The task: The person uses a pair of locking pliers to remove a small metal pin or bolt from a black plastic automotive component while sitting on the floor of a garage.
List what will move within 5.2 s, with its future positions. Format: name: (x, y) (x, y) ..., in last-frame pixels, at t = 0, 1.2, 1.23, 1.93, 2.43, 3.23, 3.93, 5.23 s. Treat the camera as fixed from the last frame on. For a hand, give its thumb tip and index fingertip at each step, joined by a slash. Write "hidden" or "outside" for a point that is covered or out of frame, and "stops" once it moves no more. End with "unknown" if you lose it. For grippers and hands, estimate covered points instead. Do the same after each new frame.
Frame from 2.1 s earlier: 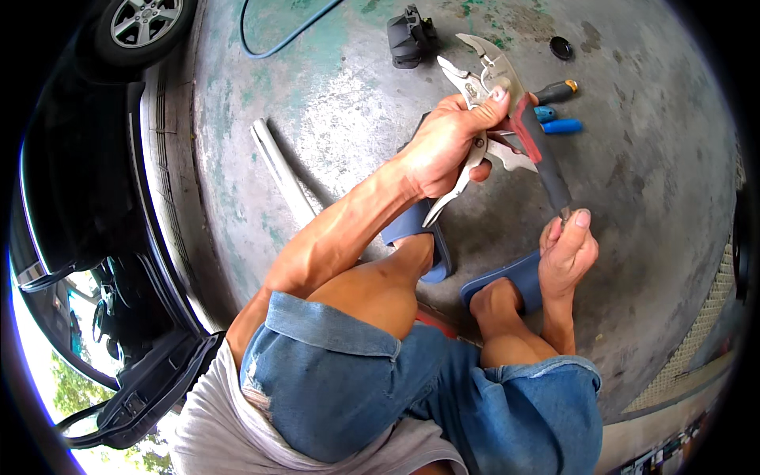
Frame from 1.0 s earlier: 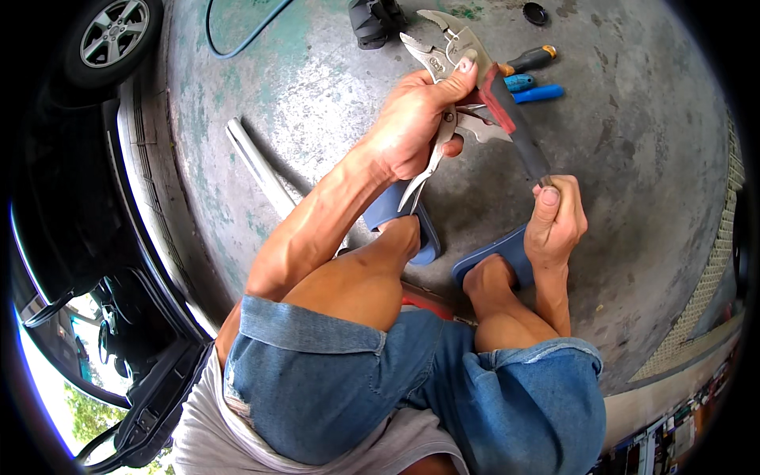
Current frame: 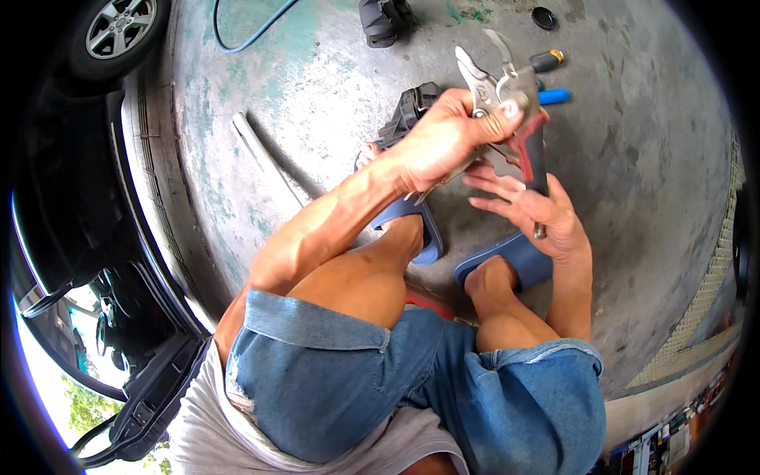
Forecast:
locking pliers with red and black grip: (513, 128) (563, 177) (563, 178) (555, 187) (536, 190) (544, 193) (543, 196) (543, 200)
black plastic automotive component: (413, 109) (413, 109) (413, 109) (435, 111) (439, 87) (473, 91) (472, 92) hidden
left hand: (514, 111)/(527, 116) (554, 182)/(540, 124) (545, 176)/(534, 125) (436, 140)/(434, 79) (449, 124)/(457, 48) (463, 139)/(489, 38) (463, 139)/(501, 36) unknown
right hand: (538, 193)/(492, 154) (545, 246)/(525, 141) (542, 242)/(526, 144) (527, 207)/(525, 195) (512, 220)/(509, 200) (529, 219)/(541, 174) (528, 221)/(545, 172) (533, 219)/(553, 171)

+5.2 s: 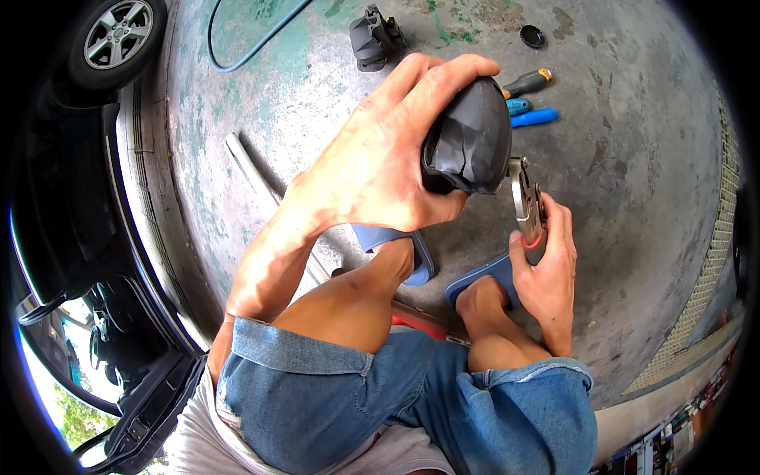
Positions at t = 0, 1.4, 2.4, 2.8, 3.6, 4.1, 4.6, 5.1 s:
locking pliers with red and black grip: (530, 221) (492, 206) (491, 196) (490, 199) (489, 200) (488, 202) (493, 191) (487, 196)
black plastic automotive component: hidden (451, 148) (457, 142) (459, 145) (458, 140) (469, 138) (459, 147) (444, 135)
right hand: (520, 240)/(539, 192) (489, 225)/(495, 199) (489, 225)/(495, 203) (484, 222)/(493, 204) (484, 226)/(490, 205) (484, 228)/(494, 202) (486, 228)/(494, 198) (487, 229)/(503, 188)

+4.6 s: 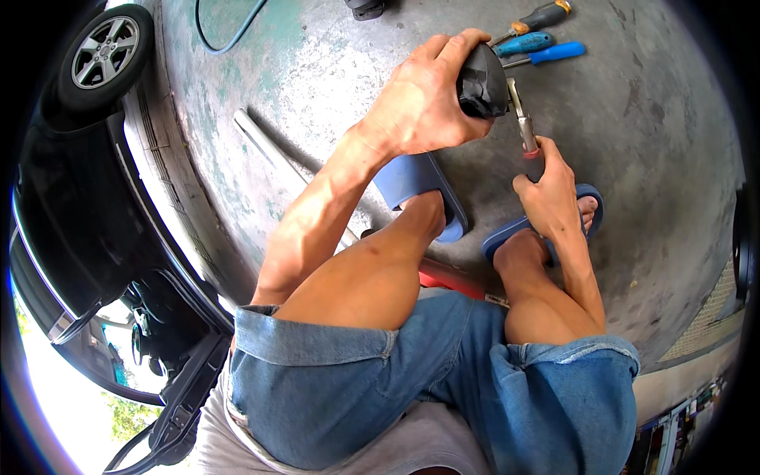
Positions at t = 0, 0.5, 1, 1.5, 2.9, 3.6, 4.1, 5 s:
black plastic automotive component: (482, 83) (461, 71) (466, 88) (467, 93) (462, 88) (467, 88) (467, 89) (477, 105)
left hand: (484, 117)/(489, 45) (470, 107)/(461, 22) (463, 118)/(475, 36) (464, 126)/(472, 39) (468, 123)/(466, 38) (471, 120)/(471, 37) (471, 121)/(471, 39) (476, 131)/(478, 58)
right hand: (523, 177)/(529, 144) (523, 178)/(537, 132) (522, 177)/(539, 128) stops

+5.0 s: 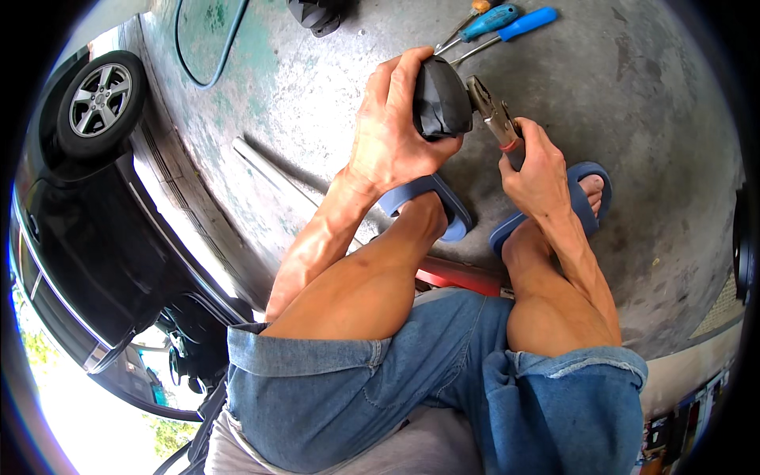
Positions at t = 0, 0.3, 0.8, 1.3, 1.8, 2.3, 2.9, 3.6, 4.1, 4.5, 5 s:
locking pliers with red and black grip: (503, 131) (493, 130) (492, 124) (495, 118) (496, 112) (500, 138) (492, 153) (497, 150) (500, 129) (494, 119) (484, 117)
black plastic automotive component: (443, 100) (434, 102) (435, 98) (439, 94) (443, 89) (444, 109) (431, 123) (442, 115) (435, 102) (443, 88) (440, 75)
left hand: (451, 126)/(431, 50) (443, 129)/(423, 55) (446, 126)/(421, 55) (448, 118)/(426, 50) (451, 113)/(431, 48) (449, 138)/(433, 68) (438, 154)/(424, 83) (446, 148)/(438, 80) (447, 133)/(428, 57) (475, 97)/(437, 49) (469, 88)/(431, 51)
right hand: (505, 157)/(515, 121) (501, 157)/(510, 126) (500, 152)/(508, 127) (501, 144)/(508, 122) (498, 137)/(509, 115) (504, 166)/(507, 153) (503, 184)/(506, 166) (508, 180)/(511, 164) (506, 161)/(514, 144) (505, 159)/(520, 148) (500, 164)/(508, 151)

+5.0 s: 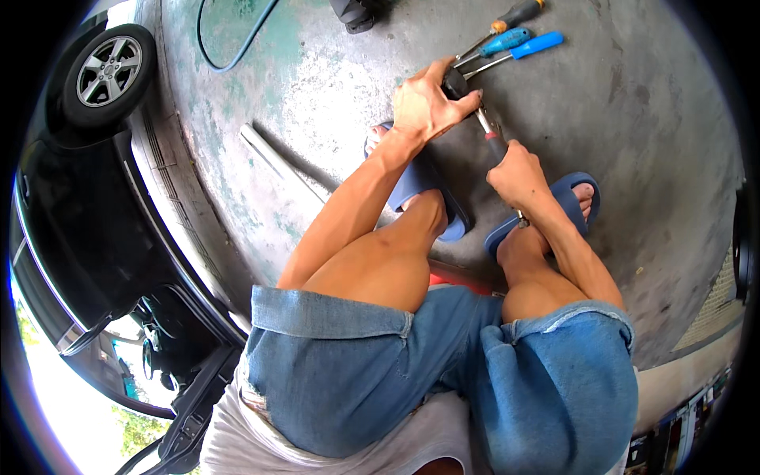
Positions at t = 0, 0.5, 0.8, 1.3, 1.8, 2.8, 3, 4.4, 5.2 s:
locking pliers with red and black grip: (488, 126) (484, 127) (484, 127) (482, 128) (483, 127) (480, 130) (479, 128) (527, 141) (519, 131)
black plastic automotive component: (454, 83) (453, 81) (452, 79) (451, 79) (454, 78) (453, 80) (453, 78) (410, 126) (412, 103)
left hand: (479, 97)/(448, 61) (471, 91)/(442, 70) (469, 91)/(440, 72) (468, 91)/(440, 71) (472, 93)/(442, 70) (469, 93)/(440, 70) (469, 91)/(439, 68) (441, 170)/(388, 61) (448, 143)/(389, 38)
right hand: (500, 170)/(507, 159) (494, 171)/(498, 163) (495, 167)/(498, 159) (495, 168)/(496, 159) (495, 168)/(496, 156) (489, 168)/(492, 154) (487, 168)/(491, 154) (540, 171)/(542, 119) (532, 165)/(539, 130)

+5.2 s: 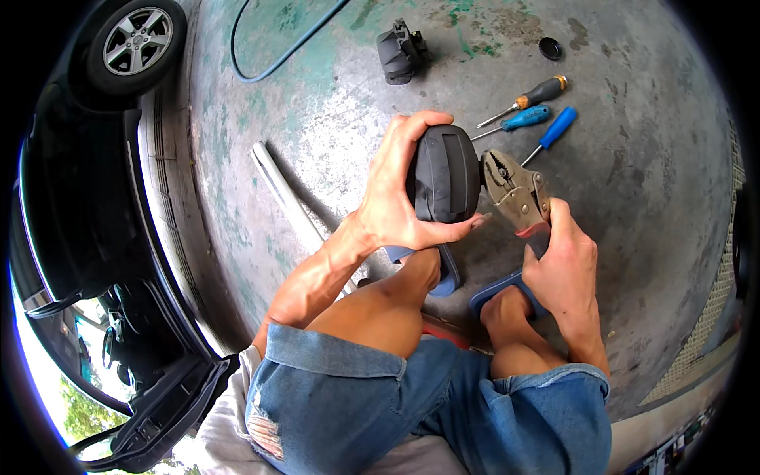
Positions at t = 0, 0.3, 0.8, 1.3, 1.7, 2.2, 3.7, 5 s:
locking pliers with red and black grip: (526, 210) (509, 204) (500, 232) (496, 274) (495, 270) (502, 264) (496, 229) (498, 230)
black plastic automotive component: (445, 175) (412, 144) (412, 143) (411, 195) (410, 200) (420, 190) (422, 130) (427, 116)
left hand: (466, 214)/(442, 110) (436, 200)/(414, 87) (426, 212)/(426, 85) (433, 256)/(415, 131) (437, 259)/(406, 135) (444, 248)/(411, 126) (473, 157)/(351, 74) (461, 138)/(403, 74)
right hand: (531, 241)/(544, 212) (515, 253)/(530, 213) (506, 338)/(478, 293) (482, 363)/(474, 330) (483, 362)/(465, 322) (483, 354)/(481, 324) (462, 322)/(464, 306) (462, 325)/(466, 295)

